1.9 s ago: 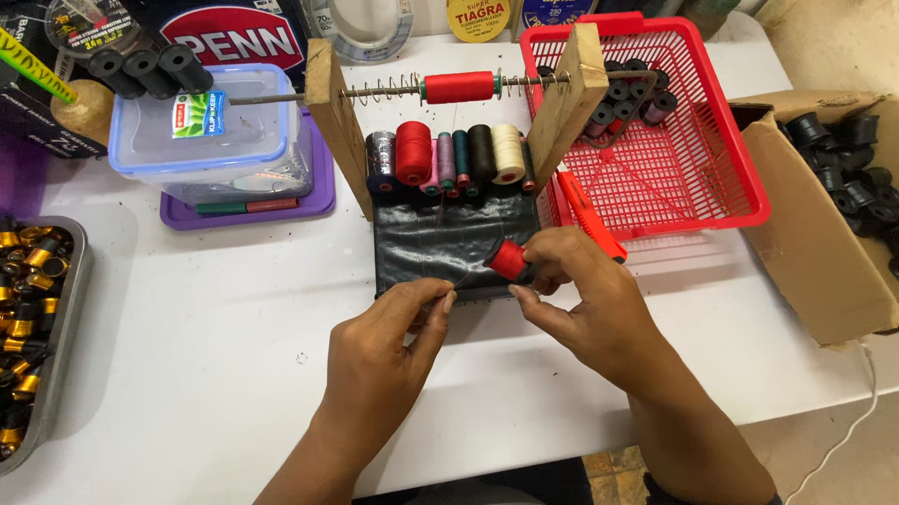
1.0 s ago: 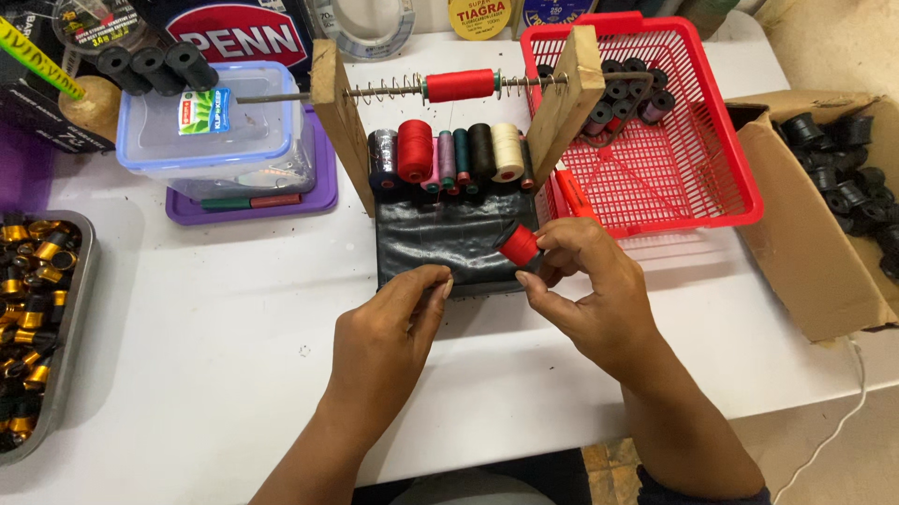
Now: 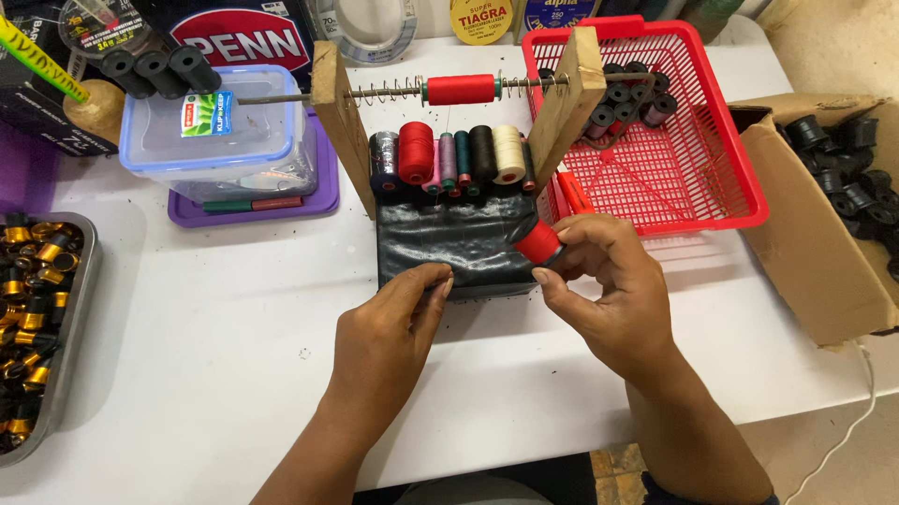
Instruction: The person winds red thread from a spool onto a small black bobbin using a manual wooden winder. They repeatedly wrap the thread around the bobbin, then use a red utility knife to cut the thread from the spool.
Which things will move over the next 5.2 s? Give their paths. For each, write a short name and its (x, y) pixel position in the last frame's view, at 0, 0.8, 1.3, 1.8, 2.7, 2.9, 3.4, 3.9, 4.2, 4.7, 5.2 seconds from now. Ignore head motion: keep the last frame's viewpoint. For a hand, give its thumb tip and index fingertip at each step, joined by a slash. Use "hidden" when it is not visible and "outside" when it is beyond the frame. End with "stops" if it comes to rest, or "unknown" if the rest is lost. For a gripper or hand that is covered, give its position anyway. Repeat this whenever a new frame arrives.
small black bobbin with red thread: (538, 243) (478, 330) (497, 266) (557, 221) (563, 254) (545, 296) (484, 299) (501, 266) (505, 260) (498, 264) (478, 293)
left hand: (442, 290)/(445, 273) (430, 283)/(439, 267) (446, 303)/(448, 296) (440, 293)/(444, 289) (441, 289)/(447, 281) (442, 289)/(445, 281) (430, 295)/(434, 282) (443, 303)/(447, 295) (446, 304)/(450, 291) (452, 301)/(455, 289) (440, 291)/(453, 280)
right hand: (539, 279)/(567, 242) (501, 351)/(483, 317) (507, 295)/(513, 264) (555, 256)/(585, 221) (586, 275)/(582, 244) (578, 312)/(563, 277) (499, 326)/(501, 298) (511, 296)/(513, 267) (512, 294)/(525, 260) (509, 298)/(527, 256) (493, 315)/(499, 278)

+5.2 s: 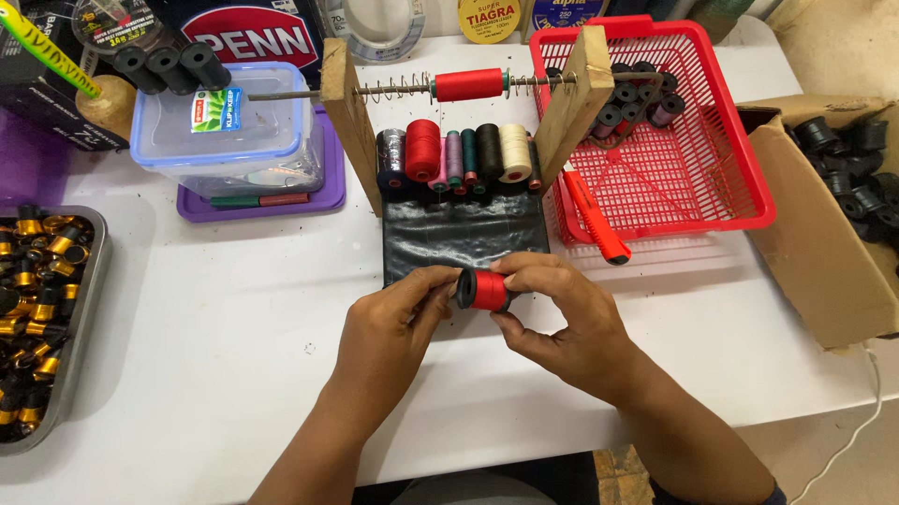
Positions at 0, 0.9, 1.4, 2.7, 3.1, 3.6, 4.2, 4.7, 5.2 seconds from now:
small black bobbin with red thread: (483, 290) (514, 268) (511, 268) (504, 292) (500, 281) (491, 286) (492, 297) (490, 302) (486, 308)
left hand: (446, 288)/(459, 278) (476, 297)/(469, 297) (484, 306)/(479, 305) (449, 298)/(468, 327) (462, 305)/(489, 261) (455, 307)/(482, 250) (450, 306)/(490, 258) (457, 305)/(481, 269) (456, 258)/(481, 263)
right hand: (498, 313)/(505, 277) (521, 298)/(507, 234) (521, 287)/(513, 235) (516, 290)/(491, 265) (512, 286)/(498, 253) (504, 306)/(496, 268) (511, 310)/(502, 268) (514, 319)/(508, 277) (512, 322)/(500, 283)

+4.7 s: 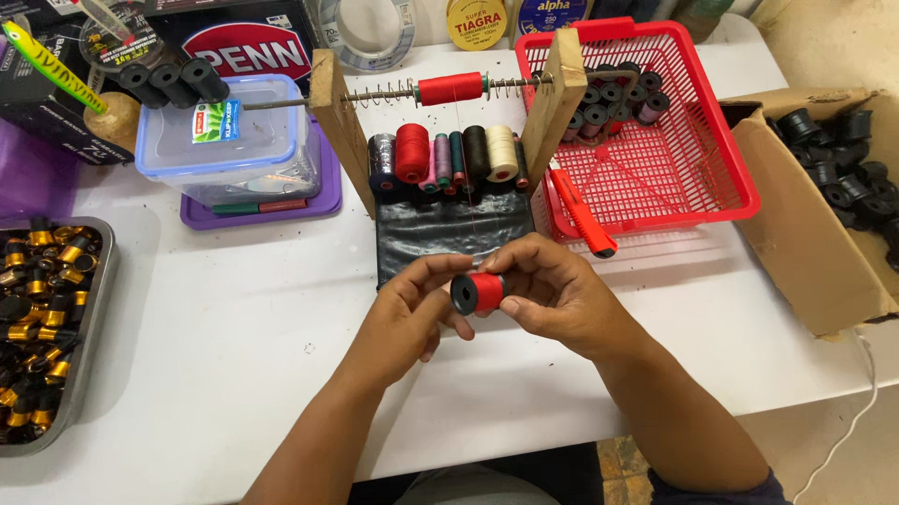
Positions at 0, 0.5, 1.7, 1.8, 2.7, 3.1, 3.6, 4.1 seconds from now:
small black bobbin with red thread: (478, 293) (474, 299) (472, 327) (474, 327) (438, 352) (456, 372) (455, 374) (451, 355)
red utility knife: (579, 210) (579, 210) (579, 210) (579, 210) (579, 210) (568, 204) (623, 220) (543, 324)
left hand: (447, 298)/(470, 263) (442, 251)/(467, 256) (444, 197)/(454, 208) (446, 207)/(458, 216) (432, 346)/(437, 345) (452, 379)/(455, 351) (454, 380)/(455, 358) (455, 371)/(447, 345)
right hand: (501, 308)/(494, 269) (499, 312)/(487, 274) (493, 337)/(475, 308) (493, 337)/(473, 308) (488, 342)/(507, 303) (559, 224)/(581, 215) (625, 252)/(637, 217) (546, 338)/(538, 315)

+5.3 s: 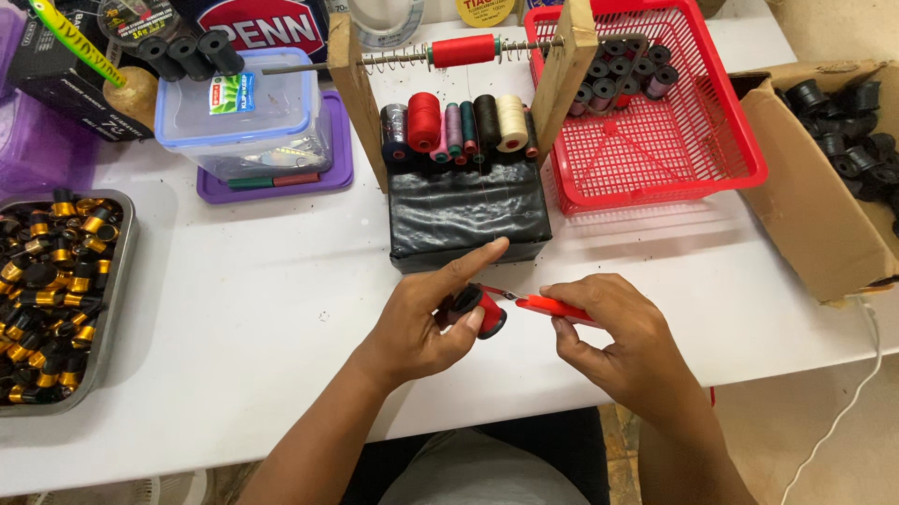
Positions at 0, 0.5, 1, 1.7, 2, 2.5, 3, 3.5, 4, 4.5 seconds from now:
small black bobbin with red thread: (479, 311) (484, 300) (466, 320) (455, 305) (464, 294) (457, 302) (486, 279) (487, 299) (350, 335) (415, 213)
red utility knife: (553, 309) (561, 307) (674, 268) (528, 265) (544, 115) (516, 279) (581, 235) (623, 122) (663, 186) (573, 199)
left hand: (472, 313)/(501, 247) (491, 306)/(491, 291) (468, 323)/(477, 303) (464, 321)/(421, 246) (475, 303)/(454, 236) (465, 314)/(416, 248) (495, 329)/(484, 272) (487, 316)/(488, 281) (332, 342)/(364, 329) (422, 241)/(414, 194)
right hand: (558, 320)/(541, 294) (562, 322)/(547, 297) (657, 287)/(662, 260) (536, 281)/(519, 282) (547, 152)/(536, 160) (535, 304)/(529, 319) (579, 275)/(558, 277) (627, 163)/(616, 174) (653, 225)/(640, 216) (602, 228)/(581, 205)

